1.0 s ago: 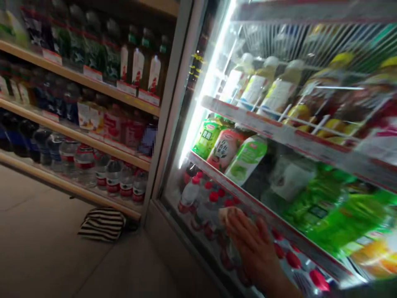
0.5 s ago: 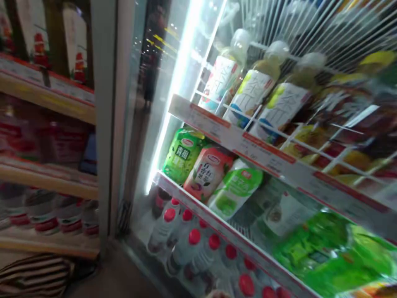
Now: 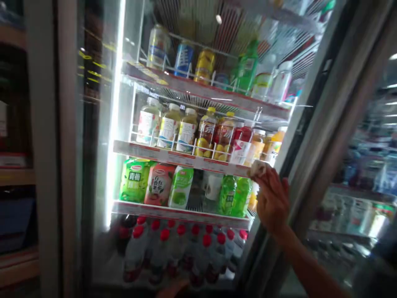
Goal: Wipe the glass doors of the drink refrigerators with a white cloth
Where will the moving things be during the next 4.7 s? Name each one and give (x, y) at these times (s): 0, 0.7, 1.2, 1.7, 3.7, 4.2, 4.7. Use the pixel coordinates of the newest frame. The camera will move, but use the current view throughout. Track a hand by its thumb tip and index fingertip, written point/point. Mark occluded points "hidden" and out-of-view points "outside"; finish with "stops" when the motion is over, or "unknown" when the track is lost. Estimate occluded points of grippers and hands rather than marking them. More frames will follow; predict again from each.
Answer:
white cloth: (257, 170) (189, 180) (178, 184) (166, 168) (175, 192) (172, 196) (161, 190)
left hand: (202, 271)/(199, 258) (183, 183)/(181, 177) (186, 195)/(192, 187) (166, 163)/(170, 156) (176, 204)/(177, 188) (176, 202)/(171, 187) (164, 198)/(160, 182)
right hand: (253, 201)/(246, 188) (221, 224)/(225, 199) (246, 206)/(245, 191) (245, 200)/(248, 187) stops

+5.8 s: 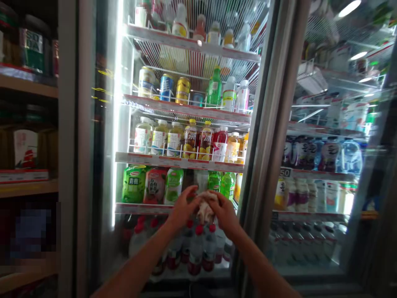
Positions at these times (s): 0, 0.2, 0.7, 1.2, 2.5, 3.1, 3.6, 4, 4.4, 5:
white cloth: (207, 206) (206, 204) (238, 176) (218, 181) (237, 187) (191, 204) (173, 204) (164, 180) (159, 165) (111, 189)
left hand: (204, 197)/(202, 192) (205, 199)/(204, 198) (188, 188)/(190, 176) (162, 199)/(160, 182) (159, 216)/(161, 198) (156, 218)/(161, 200) (143, 221)/(149, 203) (127, 219)/(131, 200) (118, 222)/(124, 201) (87, 230)/(92, 207)
right hand: (207, 199)/(204, 191) (213, 196)/(214, 183) (238, 186)/(233, 173) (219, 194)/(211, 184) (235, 199)/(235, 185) (195, 215)/(185, 205) (179, 213)/(168, 204) (164, 200)/(155, 189) (158, 188)/(148, 176) (112, 200)/(100, 191)

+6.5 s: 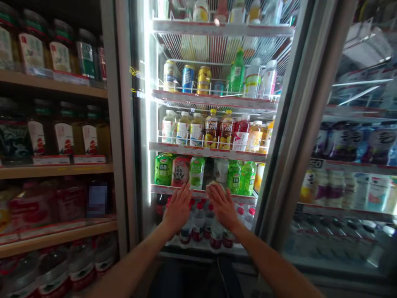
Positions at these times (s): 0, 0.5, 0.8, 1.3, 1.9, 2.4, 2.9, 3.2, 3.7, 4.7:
white cloth: (213, 188) (243, 194) (255, 203) (244, 200) (222, 183) (219, 169) (204, 165) (184, 186) (168, 171) (143, 156)
left hand: (187, 205)/(193, 189) (197, 206)/(203, 191) (196, 207)/(203, 192) (197, 208)/(204, 192) (190, 194)/(195, 178) (187, 194)/(193, 178) (176, 197)/(183, 181) (164, 199)/(168, 183) (156, 202)/(159, 185) (156, 157)/(147, 147)
right hand: (216, 200)/(207, 188) (245, 206)/(238, 191) (255, 213)/(254, 199) (250, 209)/(245, 195) (225, 195)/(218, 181) (220, 184)/(213, 170) (204, 183)/(196, 168) (188, 196)/(178, 183) (171, 184)/(161, 173) (243, 164)/(247, 150)

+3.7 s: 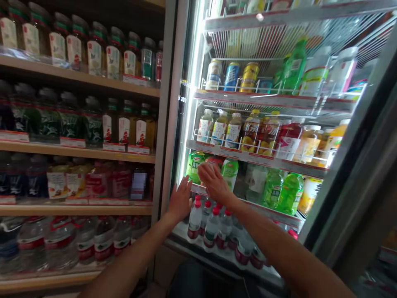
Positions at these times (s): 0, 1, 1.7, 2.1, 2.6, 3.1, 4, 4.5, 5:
white cloth: (203, 170) (183, 152) (220, 145) (202, 132) (204, 125) (203, 126) (253, 149) (249, 150) (240, 150)
left hand: (188, 198)/(192, 181) (195, 154)/(187, 143) (224, 153)/(226, 141) (209, 138)/(206, 124) (213, 133)/(210, 118) (210, 134)/(206, 119) (246, 157)/(257, 146) (240, 155)/(250, 145) (236, 162)/(245, 153)
right hand: (206, 183)/(197, 171) (294, 175)/(303, 159) (296, 176)/(305, 161) stops

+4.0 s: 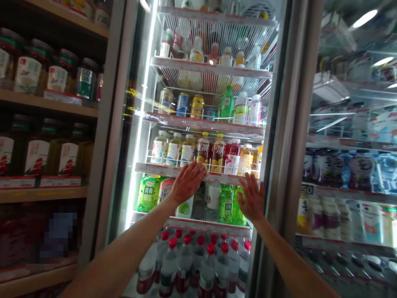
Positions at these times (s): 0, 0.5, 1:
white cloth: (201, 171) (198, 171) (189, 173)
left hand: (196, 178)/(203, 168) (190, 177)/(197, 167) (186, 184)/(193, 175)

